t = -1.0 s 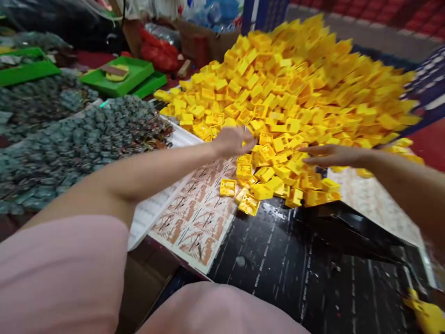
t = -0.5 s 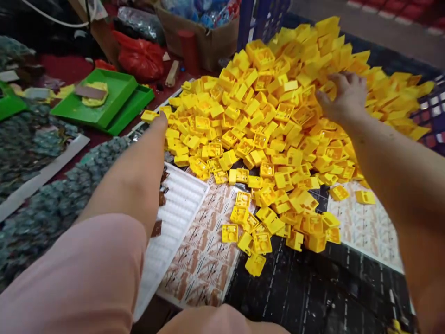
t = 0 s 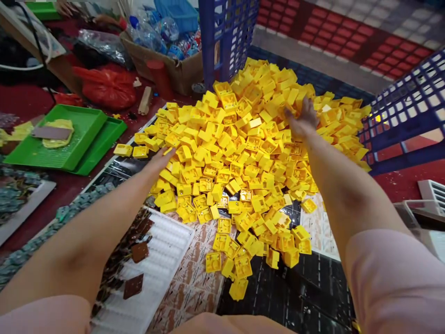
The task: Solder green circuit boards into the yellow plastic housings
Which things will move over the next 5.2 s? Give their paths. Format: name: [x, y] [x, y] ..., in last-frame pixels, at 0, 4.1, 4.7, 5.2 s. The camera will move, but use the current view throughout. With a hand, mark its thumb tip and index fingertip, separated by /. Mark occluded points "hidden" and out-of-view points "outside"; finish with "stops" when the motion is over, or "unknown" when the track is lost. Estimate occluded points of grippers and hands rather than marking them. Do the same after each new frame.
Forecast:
pile of yellow plastic housings: [247, 148] [258, 161] [265, 183] [276, 219]
left hand: [178, 145]/[176, 147] [246, 142]/[249, 132] outside outside

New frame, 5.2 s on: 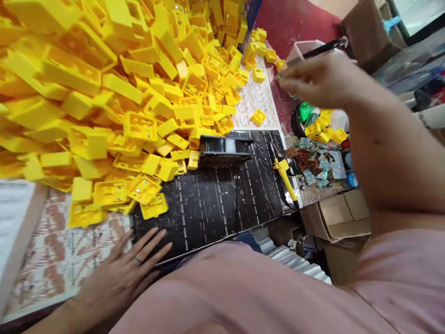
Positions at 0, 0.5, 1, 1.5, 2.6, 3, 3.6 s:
yellow soldering gun: [284, 174] [285, 173] [279, 243] [304, 294] [326, 215] [288, 286] [163, 204]
left hand: [152, 267]/[171, 246] [163, 249]/[172, 227] [297, 245]/[286, 234] [305, 259]/[297, 250] [221, 222]/[231, 208] [147, 199]/[151, 179] [135, 238]/[127, 213]
right hand: [281, 82]/[281, 85] [282, 185]/[287, 185] [267, 247]/[263, 231] [250, 251]/[252, 242] [330, 220]/[342, 181] [257, 252]/[276, 213] [152, 212]/[160, 190]

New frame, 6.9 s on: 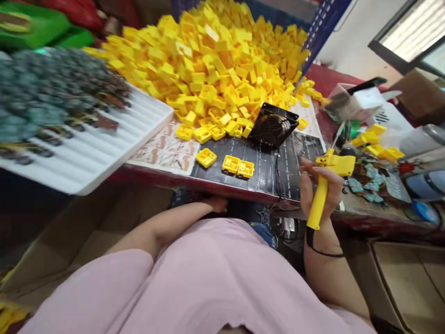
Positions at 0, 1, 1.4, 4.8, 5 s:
yellow soldering gun: [328, 174] [254, 158] [256, 155] hidden [295, 162]
yellow plastic housing: [245, 170] [246, 168] [247, 167] [255, 163] [255, 163]
yellow plastic housing: [231, 165] [238, 167] stops
yellow plastic housing: [206, 158] [224, 165] [221, 169] stops
right hand: [296, 177]/[309, 171] [237, 174]/[236, 161] [238, 175]/[240, 158] unknown

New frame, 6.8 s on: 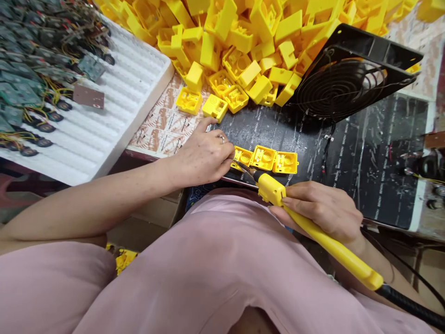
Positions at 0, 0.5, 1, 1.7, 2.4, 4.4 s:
yellow soldering gun: [277, 194] [298, 189] [302, 183] [278, 179] hidden [334, 147]
yellow plastic housing: [241, 159] [241, 159] [240, 159] [241, 158] [242, 156] [232, 164]
left hand: [229, 154]/[224, 160] [228, 153]/[221, 159] [230, 150]/[229, 156] [231, 145]/[229, 149] [232, 146]/[228, 149] [227, 133]/[225, 142]
right hand: [271, 203]/[284, 209] [287, 200]/[301, 196] [296, 193]/[316, 176] [270, 186]/[285, 193] unknown

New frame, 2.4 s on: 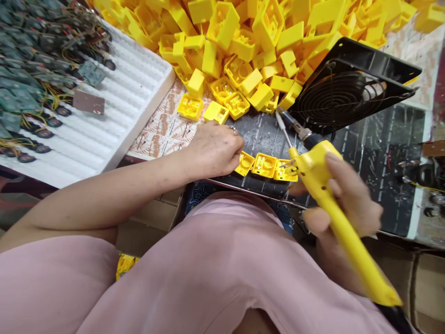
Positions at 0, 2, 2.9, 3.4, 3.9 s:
yellow soldering gun: hidden [337, 160] [284, 166] [302, 161] [307, 165]
yellow plastic housing: [244, 163] [234, 172] stops
yellow plastic housing: [216, 113] [216, 113] [245, 150] stops
left hand: [234, 152]/[230, 155] [229, 140]/[227, 148] [233, 141]/[230, 148] [233, 141]/[230, 147] [230, 144]/[232, 152]

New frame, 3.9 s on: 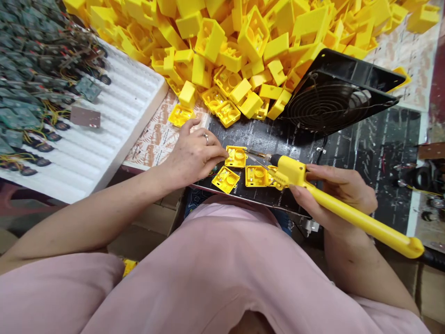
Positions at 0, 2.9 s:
left hand: [222, 152]/[225, 159] [224, 186]/[242, 153]

